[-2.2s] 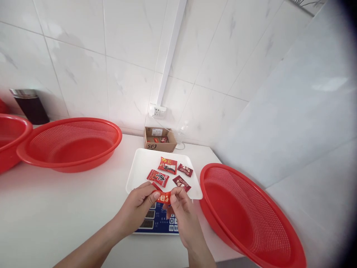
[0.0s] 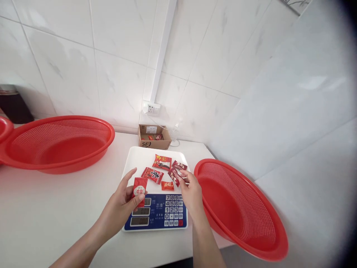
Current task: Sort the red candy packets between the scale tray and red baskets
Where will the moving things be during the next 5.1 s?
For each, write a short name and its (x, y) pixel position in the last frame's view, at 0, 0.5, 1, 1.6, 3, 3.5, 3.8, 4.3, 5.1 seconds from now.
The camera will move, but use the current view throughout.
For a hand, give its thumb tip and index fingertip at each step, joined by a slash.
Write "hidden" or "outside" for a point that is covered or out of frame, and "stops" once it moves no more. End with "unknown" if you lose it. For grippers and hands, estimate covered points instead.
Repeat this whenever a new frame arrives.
red candy packet with white circle: (139, 191) (156, 213) (156, 207) (156, 203) (163, 177) (164, 176) (164, 176) (164, 176) hidden
red snack packet with black character: (153, 175) (153, 175) (153, 175) (153, 175) (153, 180) (156, 180) (163, 184) (160, 188) (153, 179)
left hand: (143, 190)/(135, 170) (157, 217)/(151, 185) (150, 197)/(150, 181) (149, 194)/(147, 177) (151, 177)/(151, 172) (157, 175)/(155, 171) (163, 176)/(167, 174) (159, 186)/(165, 183) (155, 172)/(161, 173)
right hand: (181, 176)/(179, 171) (159, 203)/(165, 218) (161, 198)/(163, 213) (162, 197)/(162, 211) (169, 182)/(166, 175) (164, 183)/(162, 175) (168, 181)/(163, 189) (157, 191)/(152, 195) (161, 169)/(157, 176)

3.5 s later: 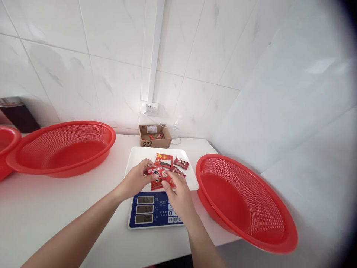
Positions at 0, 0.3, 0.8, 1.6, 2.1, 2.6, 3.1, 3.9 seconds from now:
red snack packet with black character: (157, 178) (162, 181) (160, 185) (153, 177) (150, 168) (151, 171) (150, 173) (150, 178)
left hand: (158, 173)/(156, 169) (162, 173)/(166, 172) (159, 183)/(165, 180) (154, 170)/(161, 171) (148, 164)/(155, 164) (150, 166)/(157, 167) (148, 165)/(150, 169) (150, 167)/(152, 171)
right hand: (165, 180)/(163, 173) (168, 178)/(164, 186) (158, 188)/(153, 192) (160, 166)/(157, 174) (149, 166)/(147, 168) (151, 169)/(150, 171) (149, 173)/(149, 170) (153, 170)/(154, 173)

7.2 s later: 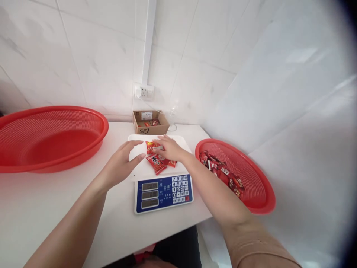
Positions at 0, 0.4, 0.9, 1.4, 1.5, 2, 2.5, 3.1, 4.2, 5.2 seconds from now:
red snack packet with black character: (157, 163) (157, 163) (157, 163) (157, 163) (157, 163) (157, 163) (157, 163) (158, 166) (160, 158) (83, 129)
red snack packet with yellow lettering: (152, 147) (152, 147) (152, 147) (152, 147) (152, 148) (188, 131) (249, 173) (249, 173) (252, 179) (233, 179)
left hand: (145, 153)/(144, 143) (141, 150)/(139, 140) (140, 150)/(140, 141) (140, 149)/(140, 141) (140, 149)/(140, 141) (139, 149)/(138, 139) (151, 157)/(150, 149) (165, 157)/(163, 160) (164, 154)/(160, 142) unknown
right hand: (154, 152)/(153, 142) (182, 172)/(179, 161) (184, 172)/(180, 165) (154, 148)/(153, 139) (152, 150)/(150, 139) (187, 132)/(191, 128) (239, 170)/(244, 168) (232, 175)/(231, 169) (233, 177)/(235, 166) (223, 177)/(225, 165)

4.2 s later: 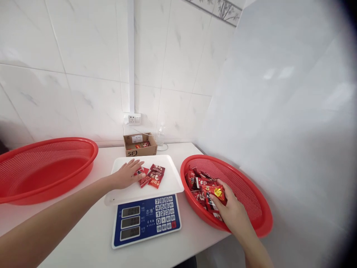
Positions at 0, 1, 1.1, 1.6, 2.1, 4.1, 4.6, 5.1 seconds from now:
red candy packet with white circle: (144, 173) (144, 173) (144, 173) (143, 171) (103, 153) (80, 163) stops
red snack packet with black character: (143, 179) (69, 156) (58, 153) (39, 191) stops
red snack packet with yellow lettering: (213, 191) (203, 195) stops
right hand: (214, 193)/(217, 181) (206, 194)/(210, 181) (207, 193)/(210, 180) (206, 193)/(210, 181) stops

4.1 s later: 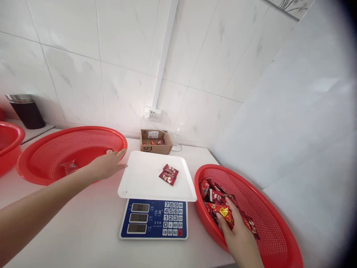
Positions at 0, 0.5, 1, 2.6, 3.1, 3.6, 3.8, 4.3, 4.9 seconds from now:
red snack packet with yellow lettering: (221, 213) (221, 212) (221, 213) (220, 211) (225, 207) (204, 203) (159, 199) (157, 205) (156, 182)
small dark red candy packet: (167, 177) (173, 180) hidden (89, 164) stops
small dark red candy packet: (171, 170) (171, 170) (171, 170) hidden (99, 162) stops
right hand: (222, 210)/(226, 198) (222, 210)/(226, 198) (222, 211)/(226, 197) (222, 211)/(226, 196) (226, 211)/(233, 195) (203, 200)/(205, 192) (156, 205)/(161, 190) (165, 194)/(158, 196) (164, 169)/(160, 174)

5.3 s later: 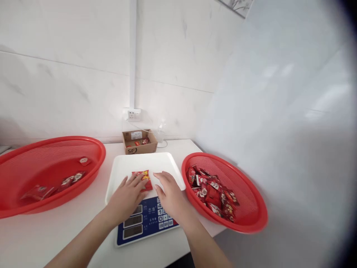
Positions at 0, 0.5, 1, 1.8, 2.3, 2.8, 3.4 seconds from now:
red snack packet with yellow lettering: (142, 180) (133, 175) stops
red packet with pale-striped back: hidden hidden (217, 197) (184, 186) (155, 188) (158, 182) (158, 200)
dark red packet with round logo: hidden hidden hidden (197, 198) (170, 194) (170, 182) (172, 198)
left hand: (148, 192)/(152, 181) (140, 187)/(141, 175) (146, 199)/(148, 185) (170, 188)/(170, 174) (153, 183)/(154, 180) (150, 179)/(157, 177) (158, 193)/(161, 186)
right hand: (159, 184)/(152, 172) (226, 207)/(226, 203) (222, 217)/(220, 205) (193, 182)/(192, 180) (167, 182)/(166, 188) (169, 193)/(162, 190) (169, 188)/(167, 189)

